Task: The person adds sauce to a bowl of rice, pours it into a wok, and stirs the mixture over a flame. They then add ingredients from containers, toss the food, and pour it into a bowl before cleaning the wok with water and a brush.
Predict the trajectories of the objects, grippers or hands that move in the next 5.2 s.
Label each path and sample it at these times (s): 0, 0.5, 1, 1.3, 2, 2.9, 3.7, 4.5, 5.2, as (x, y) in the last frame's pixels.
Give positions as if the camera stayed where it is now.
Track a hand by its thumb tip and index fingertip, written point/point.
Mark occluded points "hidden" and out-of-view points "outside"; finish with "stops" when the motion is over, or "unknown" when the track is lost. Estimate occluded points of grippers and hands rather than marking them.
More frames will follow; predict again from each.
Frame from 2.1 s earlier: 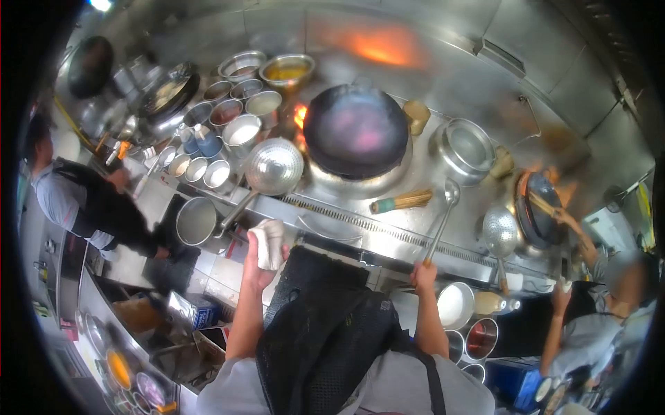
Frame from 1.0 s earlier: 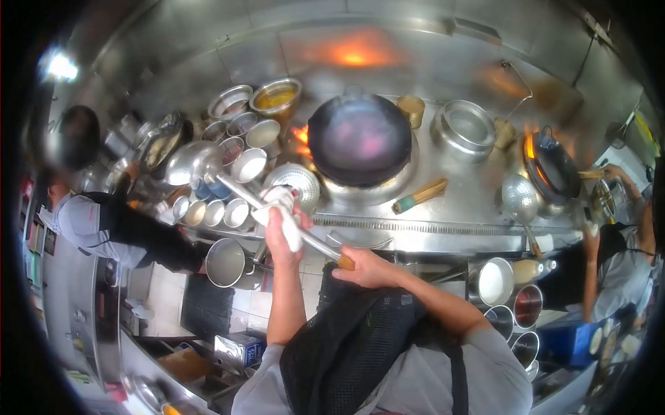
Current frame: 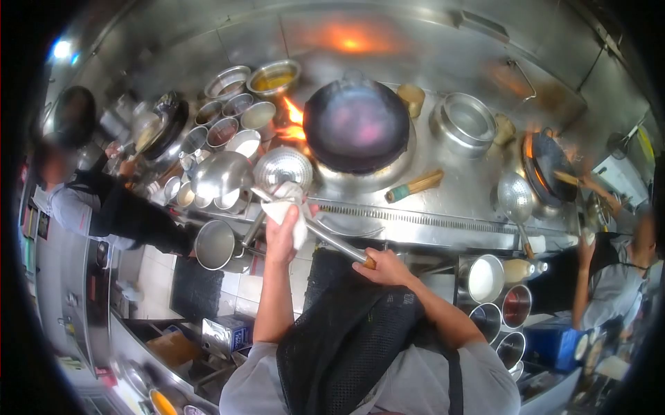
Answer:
long-handled steel ladle: (265, 196) (257, 203) (260, 203) (263, 201) (317, 190) (458, 213) (456, 211) (455, 221) (455, 221)
white cloth: (289, 211) (288, 216) (294, 218) (299, 213) (273, 238) (260, 260) (264, 293) (252, 312) (260, 291)
left hand: (297, 208)/(297, 193) (280, 202)/(290, 196) (279, 203)/(289, 196) (286, 200)/(297, 195) (267, 227)/(274, 227) (264, 254)/(267, 260) (256, 278)/(261, 284) (245, 300)/(248, 301) (256, 280)/(257, 280)
right hand: (357, 267)/(369, 262) (357, 270)/(369, 263) (361, 271)/(373, 264) (363, 270)/(372, 263) (376, 258)/(387, 256) (440, 267)/(442, 274) (440, 233)/(451, 221) (403, 191)/(419, 190) (396, 200)/(416, 193)

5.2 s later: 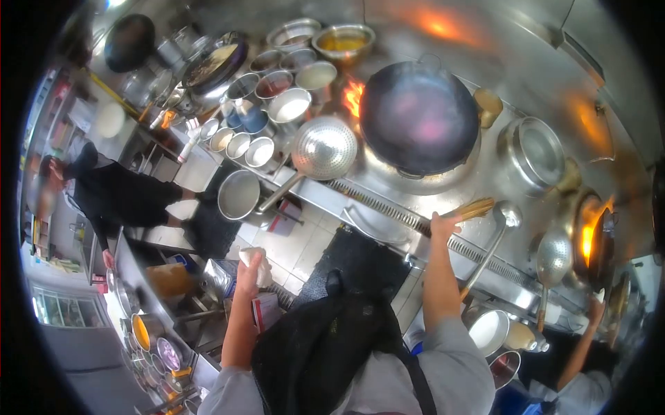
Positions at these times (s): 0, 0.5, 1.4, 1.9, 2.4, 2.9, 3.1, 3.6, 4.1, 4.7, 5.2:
long-handled steel ladle: (485, 259) (485, 259) (488, 255) (488, 257) (483, 267) (510, 202) (473, 129) (358, 52) (344, 47) (355, 44) (412, 97)
white cloth: (259, 266) (282, 247) (312, 231) (351, 192) (397, 178) (404, 177) (405, 181) (402, 180) (397, 177) stops
bamboo wok brush: (464, 213) (447, 233) stops
left hand: (258, 254)/(261, 253) (284, 238)/(287, 237) (304, 219)/(318, 219) (334, 175)/(357, 178) (392, 161)/(406, 174) (409, 168)/(413, 173) (412, 174)/(416, 178) (406, 169)/(411, 176) (401, 166)/(406, 174) stops
right hand: (436, 214)/(459, 215) (431, 260)/(448, 246) (470, 274)/(482, 269) (454, 295)/(474, 289) (441, 297)/(444, 302) (444, 239)/(446, 244) (417, 174)/(421, 178) (339, 61)/(342, 63) (329, 41)/(331, 43) (351, 40)/(345, 45) (428, 95)/(420, 102)

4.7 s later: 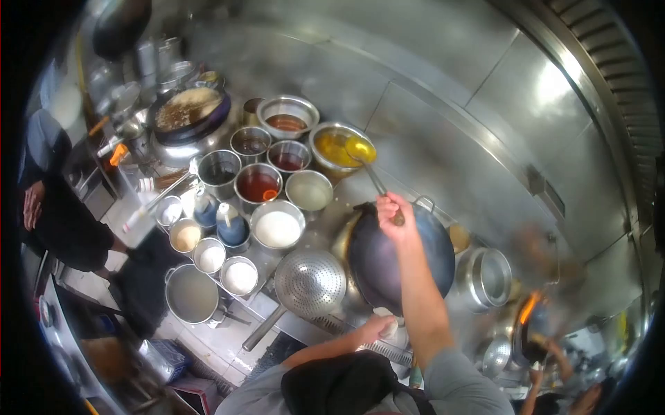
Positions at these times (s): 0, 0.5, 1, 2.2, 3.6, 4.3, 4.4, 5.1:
long-handled steel ladle: (373, 176) (449, 286) (440, 331) (427, 347) (438, 332) (349, 209) (326, 178) (318, 156)
white cloth: (387, 323) (387, 324) (380, 355) (281, 400) (348, 383) (226, 375) (203, 366) (180, 352)
left hand: (395, 316)/(396, 319) (393, 318)/(393, 318) (376, 340)/(386, 348) (282, 392)/(286, 394) (350, 377)/(355, 372) (223, 363)/(230, 362) (200, 358)/(207, 357) (174, 340)/(185, 346)
right hand: (391, 192)/(384, 196) (470, 299)/(461, 305) (439, 342)/(438, 341) (420, 383)/(426, 375) (427, 385)/(435, 372) (340, 238)/(341, 240) (318, 188)/(318, 191) (322, 156)/(323, 159)

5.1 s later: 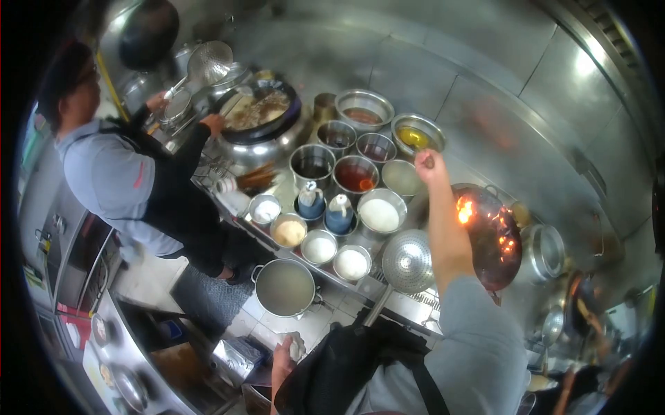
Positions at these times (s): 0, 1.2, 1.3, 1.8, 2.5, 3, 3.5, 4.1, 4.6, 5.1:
long-handled steel ladle: (422, 148) (522, 302) (521, 302) (518, 269) (509, 281) (530, 292) (520, 275) (516, 276) (513, 277) (518, 289)
white cloth: (295, 347) (395, 381) (401, 382) (412, 381) (464, 325) (481, 294) (482, 293) (483, 295) (482, 299) (462, 330)
black wok: (481, 239) (481, 239) (481, 239) (481, 239) (481, 239) (486, 242) (492, 246) (500, 250) (508, 257) (514, 260)
left hand: (289, 335)/(299, 339) (393, 374)/(396, 370) (399, 377)/(401, 372) (412, 376)/(413, 373) (462, 316)/(467, 315) (490, 287)/(483, 287) (488, 287)/(485, 287) (491, 289)/(484, 287) (488, 294)/(482, 292) (461, 326)/(461, 319)
right hand: (426, 148)/(427, 151) (532, 309)/(531, 314) (530, 308)/(529, 314) (512, 304)/(518, 292) (517, 303)/(515, 306) (531, 324)/(528, 318) (519, 295)/(516, 293) (518, 296)/(515, 293) (523, 291)/(520, 293) (529, 301)/(523, 299)

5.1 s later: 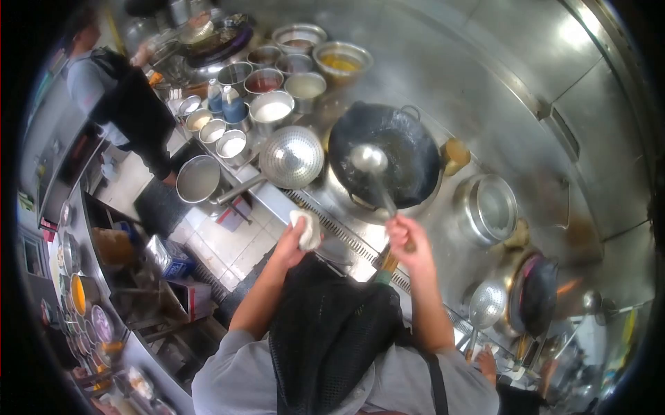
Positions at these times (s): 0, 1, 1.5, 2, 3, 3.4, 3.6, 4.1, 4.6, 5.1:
long-handled steel ladle: (384, 194) (384, 206) (391, 199) (403, 199) (403, 185) (395, 178) (407, 196) (408, 191) (405, 188) (399, 181)
white cloth: (308, 228) (306, 223) (353, 198) (355, 199) stops
left hand: (303, 219)/(311, 216) (298, 210)/(312, 215) (363, 192)/(363, 196) (364, 198)/(364, 196) stops
right hand: (402, 216)/(396, 213) (381, 231)/(384, 225) (386, 227)/(388, 224) (394, 226)/(396, 222) (398, 211)/(400, 206) (408, 203)/(404, 203) (399, 220)/(401, 215) (401, 221)/(403, 214) (396, 217)/(401, 209) (400, 210)/(399, 204)

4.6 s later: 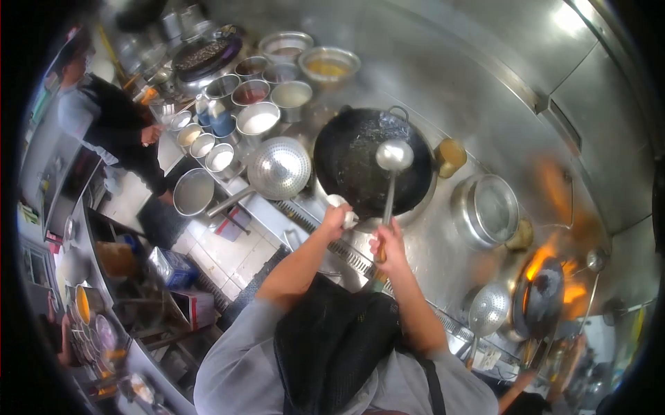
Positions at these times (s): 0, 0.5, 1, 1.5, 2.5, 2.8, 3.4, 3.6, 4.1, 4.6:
long-handled steel ladle: (390, 195) (383, 189) (384, 185) (409, 220) (316, 37) (289, 8) outside outside outside outside
white cloth: (344, 211) (344, 211) (343, 212) (344, 213) (279, 109) (278, 75) (295, 58) (295, 61) (290, 59) (291, 45)
black wok: (374, 162) (375, 163) (376, 162) (364, 149) (268, 46) (259, 26) (279, 11) (282, 10) (292, 1) outside
left hand: (350, 206)/(349, 204) (352, 205)/(351, 204) (349, 201)/(349, 203) (351, 210)/(350, 206) (282, 104)/(280, 100) (279, 67)/(275, 69) (304, 57)/(288, 56) (305, 62)/(289, 59) (301, 62)/(285, 57) (301, 54)/(286, 39)
right hand: (381, 227)/(387, 218) (383, 219)/(385, 212) (388, 212)/(388, 203) (412, 289)/(418, 266) (329, 53)/(327, 47) (304, 17)/(306, 18) (309, 4)/(308, 6) (313, 8)/(313, 12) (324, 7)/(327, 0) (339, 6)/outside

